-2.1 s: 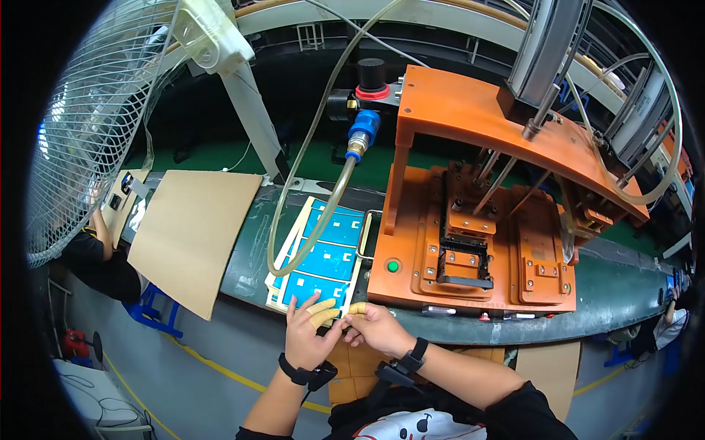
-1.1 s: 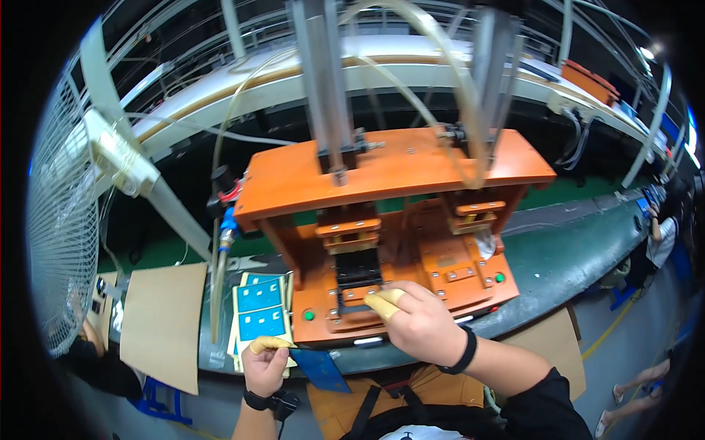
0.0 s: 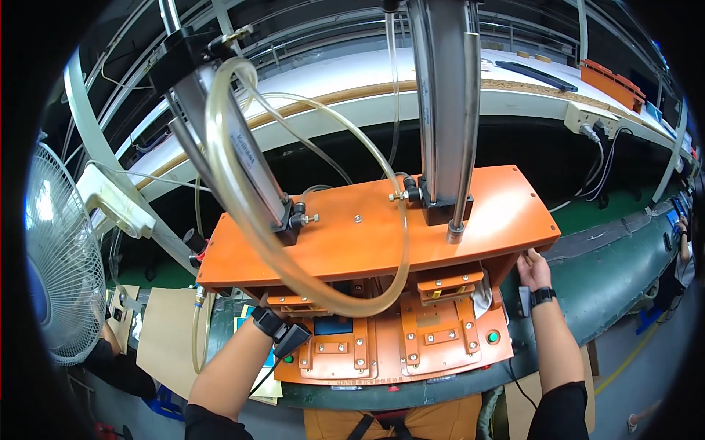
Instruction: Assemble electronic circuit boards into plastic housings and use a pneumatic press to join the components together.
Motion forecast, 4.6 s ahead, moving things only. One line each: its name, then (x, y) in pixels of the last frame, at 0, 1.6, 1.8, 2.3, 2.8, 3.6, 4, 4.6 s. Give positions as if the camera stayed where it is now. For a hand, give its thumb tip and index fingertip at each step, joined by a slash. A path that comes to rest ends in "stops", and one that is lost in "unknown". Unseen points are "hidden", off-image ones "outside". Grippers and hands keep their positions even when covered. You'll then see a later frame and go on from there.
blue adhesive film: (241, 324) (241, 324) (241, 324) (241, 324) (241, 324) (241, 324) (248, 356) (223, 413)
black plastic housing: hidden (464, 383) (379, 379) (330, 332) stops
pale yellow backing sheet: (251, 354) (251, 354) (251, 354) (251, 354) (251, 354) (251, 354) (262, 367) (250, 369)
left hand: (315, 289)/(318, 273) outside outside/(365, 419) (319, 371)/(324, 330) (323, 396)/(309, 335) (282, 371)/(272, 363) (268, 360)/(268, 359) (210, 400)/(209, 398)
right hand: (530, 246)/(526, 242) outside/(433, 421) outside/(365, 415) (408, 404)/(375, 394) (418, 407)/(397, 393) (325, 426)/(316, 410) (290, 417)/(282, 394) (329, 394)/(323, 380)

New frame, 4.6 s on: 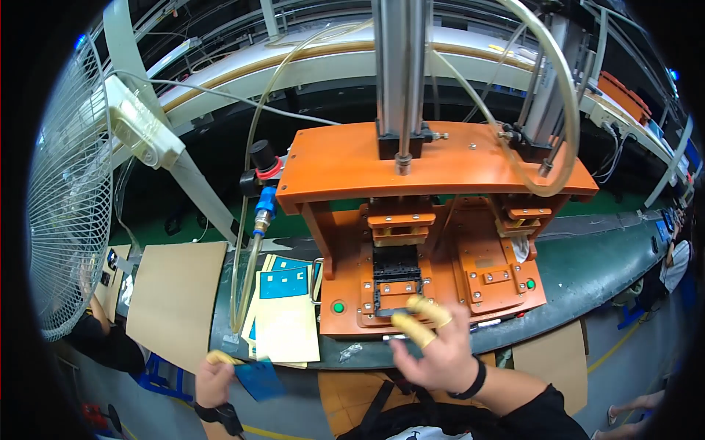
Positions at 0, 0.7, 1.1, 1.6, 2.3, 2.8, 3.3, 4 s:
blue adhesive film: (259, 379) (396, 296) (380, 263) (384, 255) (404, 255) stops
black plastic housing: (397, 272) (542, 304) (574, 255) (545, 222) hidden hidden hidden hidden
left hand: (229, 365)/(228, 362) (364, 259)/(366, 255) (346, 232)/(348, 220) (354, 224)/(355, 212) (356, 285)/(355, 261) (315, 305)/(318, 289) (317, 308)/(323, 293) (314, 317)/(315, 302)
right hand: (401, 339)/(402, 321) (610, 293)/(607, 283) (592, 292)/(589, 289) (550, 229)/(544, 226) (542, 257)/(537, 257) (543, 269)/(539, 274) (543, 258)/(540, 259) (537, 200)/(550, 185)

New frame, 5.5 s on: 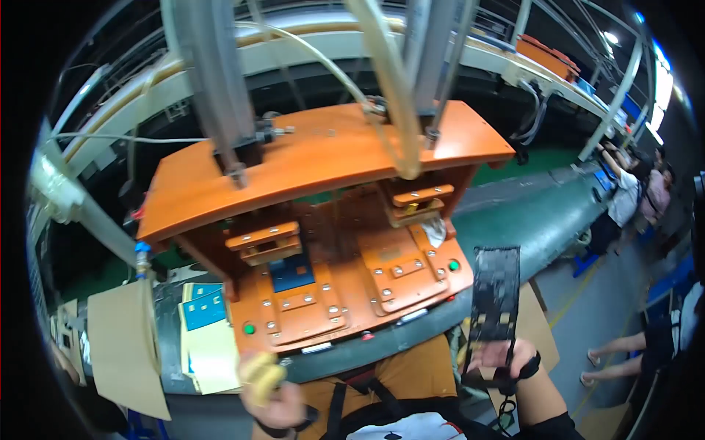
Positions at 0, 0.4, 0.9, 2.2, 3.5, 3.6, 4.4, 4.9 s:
blue adhesive film: (205, 310) (205, 310) (205, 310) (205, 310) (294, 379) (317, 401) (354, 401) (329, 389)
black plastic housing: (493, 308) (386, 332) (302, 283) stops
pale yellow backing sheet: (211, 344) (211, 344) (211, 344) (220, 342) (300, 381) (340, 391) (463, 366) hidden
left hand: (294, 385)/(279, 368) (380, 413)/(391, 371) (291, 331)/(294, 278) (265, 386)/(239, 355) (306, 406)/(302, 400) (296, 413)/(291, 406) (320, 394)/(314, 383) (294, 386)/(293, 374)
right hand: (519, 369)/(474, 334) (435, 393)/(372, 367) (417, 379)/(386, 350) (363, 397)/(338, 376) (337, 403)/(326, 399) (384, 389)/(374, 385) (474, 382)/(464, 387) (391, 355)/(391, 326)

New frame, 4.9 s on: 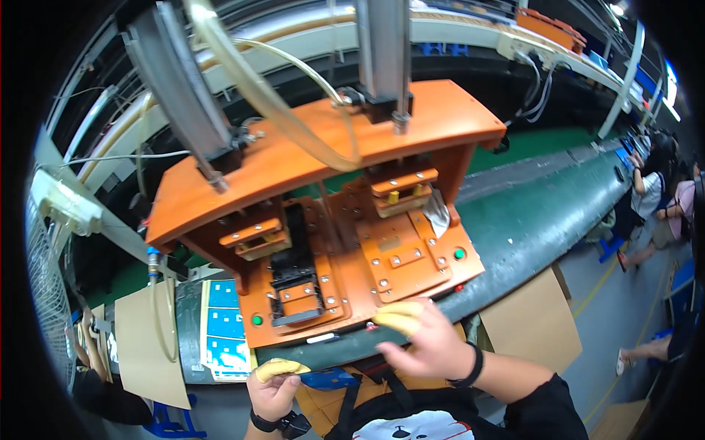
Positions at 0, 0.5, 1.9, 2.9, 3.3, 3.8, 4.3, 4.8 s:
blue adhesive film: (327, 379) (276, 332) (295, 261) (295, 261) (295, 261) hidden hidden hidden
black plastic housing: (294, 275) (315, 281) hidden hidden hidden hidden hidden hidden
black plastic housing: hidden hidden hidden (493, 310) (356, 329) (296, 278) stops
left hand: (296, 377)/(294, 365) (243, 316)/(237, 294) (228, 313)/(228, 304) (302, 375)/(301, 355) (351, 415)/(350, 372) (291, 328)/(283, 280) (305, 331)/(284, 273) (283, 356)/(264, 325)
right hand: (384, 347)/(382, 318) (374, 290)/(361, 275) (463, 151)/(475, 141) (495, 383)/(457, 344) (403, 396)/(345, 375) (386, 366)/(359, 347) (395, 371)/(374, 356) (376, 380)/(357, 367)

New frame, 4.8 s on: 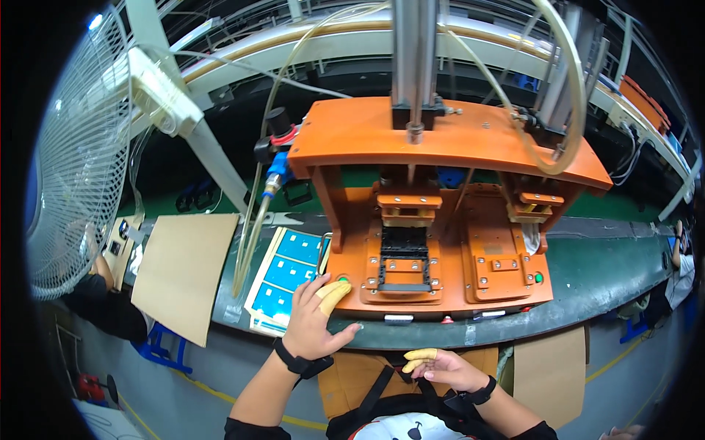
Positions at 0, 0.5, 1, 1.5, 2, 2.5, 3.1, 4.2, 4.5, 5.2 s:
blue adhesive film: (272, 304) (272, 304) (281, 316) (200, 306) (349, 348) (407, 264) (384, 245) (403, 239) stops
black plastic housing: (404, 250) (404, 250) (404, 250) (404, 250) (407, 247) (564, 299) (556, 222) hidden hidden hidden
left hand: (349, 325)/(345, 288) (302, 336)/(300, 326) (311, 344)/(308, 338) (187, 316)/(191, 312) (311, 322)/(313, 318) (379, 229)/(379, 212) (358, 209)/(352, 191) (339, 272)/(340, 254) (323, 291)/(325, 269) (322, 291)/(335, 275)
right hand: (424, 374)/(408, 357) (328, 339)/(324, 337) (320, 337)/(316, 341) (318, 339)/(318, 337) (423, 293)/(417, 280) (611, 319)/(609, 304) (562, 233)/(559, 231) (544, 283)/(546, 267) (548, 282)/(542, 266) (554, 282)/(545, 267)

